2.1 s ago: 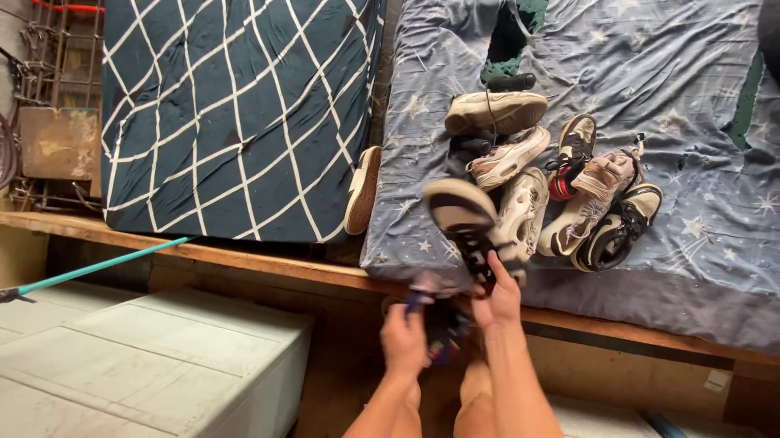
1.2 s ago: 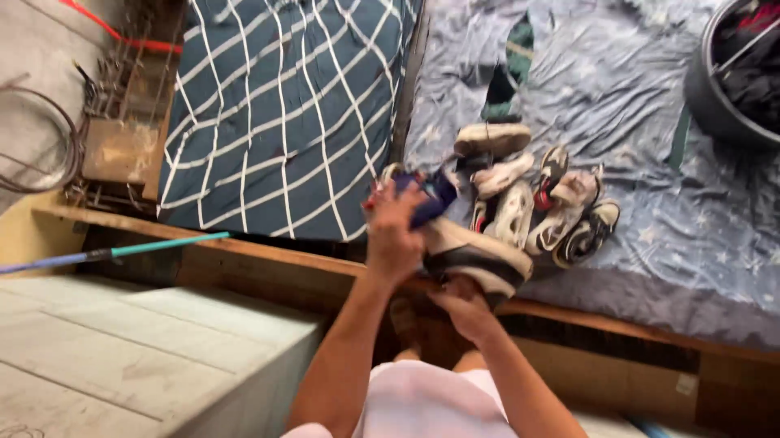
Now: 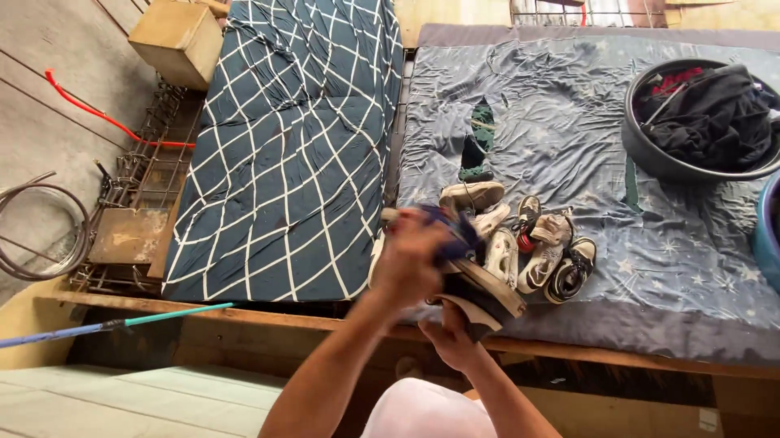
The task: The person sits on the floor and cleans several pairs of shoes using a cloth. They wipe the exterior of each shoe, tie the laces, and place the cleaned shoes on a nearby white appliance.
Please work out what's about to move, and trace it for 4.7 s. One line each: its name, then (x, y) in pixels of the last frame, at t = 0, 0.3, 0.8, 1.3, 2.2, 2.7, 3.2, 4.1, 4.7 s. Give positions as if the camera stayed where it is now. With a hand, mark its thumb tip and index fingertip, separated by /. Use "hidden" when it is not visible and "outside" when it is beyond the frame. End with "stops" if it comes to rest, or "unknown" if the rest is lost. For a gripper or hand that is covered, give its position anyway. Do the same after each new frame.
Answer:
black and white low-top sneaker: (463, 277) (468, 270) (459, 256) (488, 250) (481, 264) (521, 211) (585, 256) (535, 264) (547, 292)
navy cloth with colorful print: (445, 234) (453, 240) (438, 200) (496, 241) (455, 218) (512, 296) (506, 225) (629, 295) (482, 247)
left hand: (433, 247)/(439, 230) (459, 269)/(472, 249) (458, 256)/(460, 224) (473, 271)/(495, 249) (454, 246)/(455, 215) (495, 292)/(499, 260) (506, 280)/(502, 245) (582, 315)/(612, 293) (517, 284)/(516, 259)
right hand: (423, 321)/(430, 294) (430, 315)/(436, 293) (513, 311)/(482, 265) (537, 267)/(504, 251) (529, 261)/(504, 262) (536, 240)/(520, 235) (543, 246)/(511, 232) (530, 281)/(512, 253) (539, 257)/(519, 240)

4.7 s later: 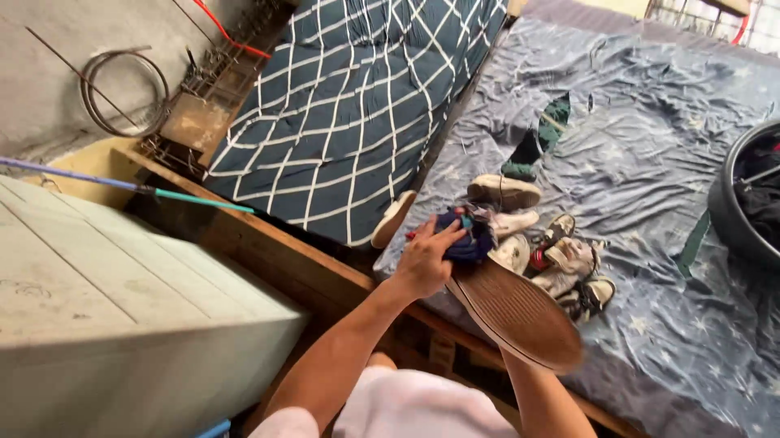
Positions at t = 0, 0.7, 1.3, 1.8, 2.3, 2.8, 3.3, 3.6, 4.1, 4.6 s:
black and white low-top sneaker: (512, 310) (498, 296) (484, 251) (429, 151) (502, 217) (402, 186) (449, 209) (461, 223) (428, 249) (440, 245)
navy cloth with colorful print: (461, 234) (451, 208) (419, 283) (373, 229) (458, 283) (426, 261) (435, 257) (442, 268) (397, 283) (406, 245)
left hand: (479, 283)/(490, 258) (454, 235)/(470, 218) (417, 253)/(419, 261) (419, 252)/(405, 234) (484, 315)/(453, 255) (461, 265)/(428, 220) (450, 271)/(430, 233) (429, 256)/(417, 244) (401, 254)/(427, 270) (413, 230)/(420, 238)
right hand: (520, 274)/(507, 249) (532, 252)/(511, 233) (496, 247)/(499, 242) (614, 202)/(584, 180) (527, 208)/(494, 184) (583, 211)/(523, 196) (503, 211)/(447, 210) (515, 214)/(478, 217) (443, 255)/(467, 247) (454, 271)/(460, 274)

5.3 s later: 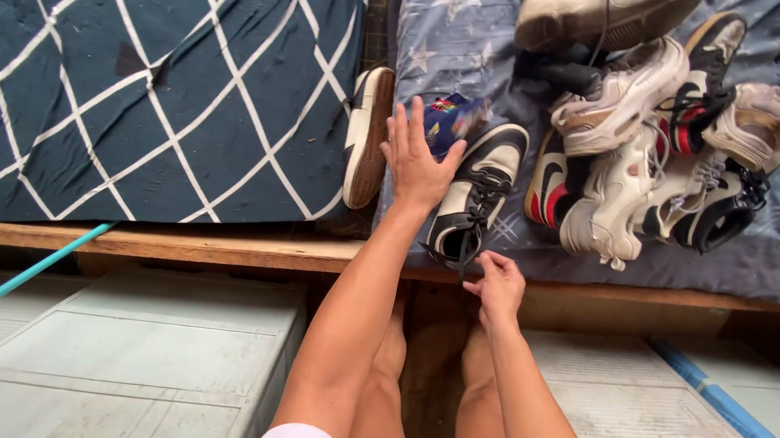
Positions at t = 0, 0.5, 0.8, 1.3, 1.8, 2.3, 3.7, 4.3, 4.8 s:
black and white low-top sneaker: (479, 192) (483, 185) (477, 188) (476, 203) (477, 202) (489, 210) (478, 195) (479, 195) (488, 195)
navy cloth with colorful print: (448, 123) (466, 151) stops
left hand: (461, 149)/(417, 108) (466, 224)/(462, 207) (465, 247)/(448, 238) (461, 252)/(468, 250) (420, 216)/(417, 222) (514, 196)/(498, 187) (388, 194)/(386, 181) (438, 206)/(435, 206) (471, 208)/(472, 209)
right hand: (484, 256)/(483, 252) (468, 229)/(473, 220) (472, 225)/(476, 217) (463, 228)/(475, 219) (493, 216)/(490, 210) (465, 229)/(458, 230) (518, 234)/(499, 245) (480, 233)/(486, 229) (492, 211)/(485, 206)

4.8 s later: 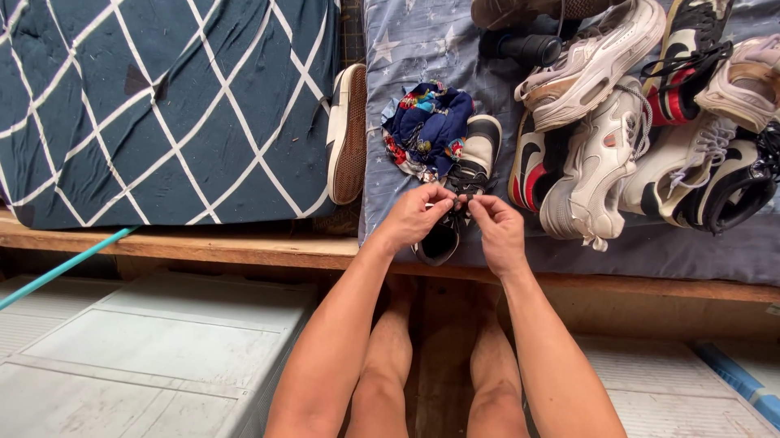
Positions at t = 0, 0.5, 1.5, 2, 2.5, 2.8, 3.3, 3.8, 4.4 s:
black and white low-top sneaker: (463, 185) (461, 184) (465, 193) (458, 205) (476, 210) (408, 205) (343, 203) (315, 189) (273, 180)
black and white low-top sneaker: (346, 134) (346, 134) (346, 134) (346, 134) (346, 134) (346, 134) (346, 156) (428, 246) (457, 241)
left hand: (451, 200)/(454, 202) (464, 199)/(461, 196) (461, 205)/(463, 214) (430, 197)/(425, 198) (429, 260)/(422, 229) (343, 265)/(338, 236) (295, 254)/(287, 230) (311, 227)/(288, 209) (419, 157)/(410, 133)
right hand: (474, 203)/(467, 198) (452, 212)/(449, 201) (461, 220)/(458, 221) (456, 250)/(457, 248) (464, 263)/(480, 235) (419, 255)/(430, 243) (369, 218)/(398, 186) (509, 274)/(487, 247) (479, 300)/(483, 264)

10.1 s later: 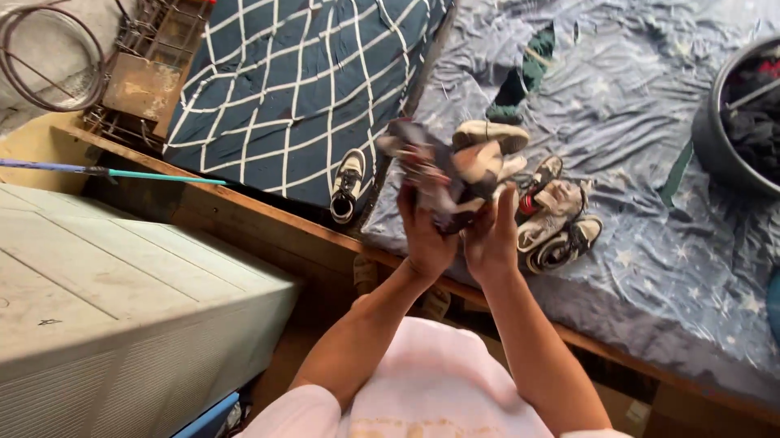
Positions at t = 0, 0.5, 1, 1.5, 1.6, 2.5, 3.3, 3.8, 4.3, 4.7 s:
black and white low-top sneaker: (469, 180) (551, 172) (490, 231) (503, 271) (487, 243) (483, 271) (548, 208) (488, 206) (469, 206) (489, 224)
navy cloth with colorful print: (420, 170) (493, 174) (531, 268) (506, 176) (546, 264) (474, 194) (506, 220) (423, 177) (418, 186) (406, 206)
left hand: (456, 208)/(422, 181) (477, 225)/(490, 196) (492, 297)/(529, 278) (499, 237)/(517, 220) (515, 274)/(541, 262) (478, 222)/(486, 219) (484, 252)/(504, 216) (418, 170)/(410, 171) (445, 173)/(437, 158) (414, 166)/(403, 172)
right hand: (496, 201)/(461, 201) (588, 217)/(552, 206) (545, 280)/(525, 267) (548, 289)/(526, 266) (521, 293)/(516, 277) (485, 335)/(494, 314) (559, 243)/(532, 229) (498, 278)/(507, 268) (523, 249)/(511, 244) (510, 239)/(500, 225)

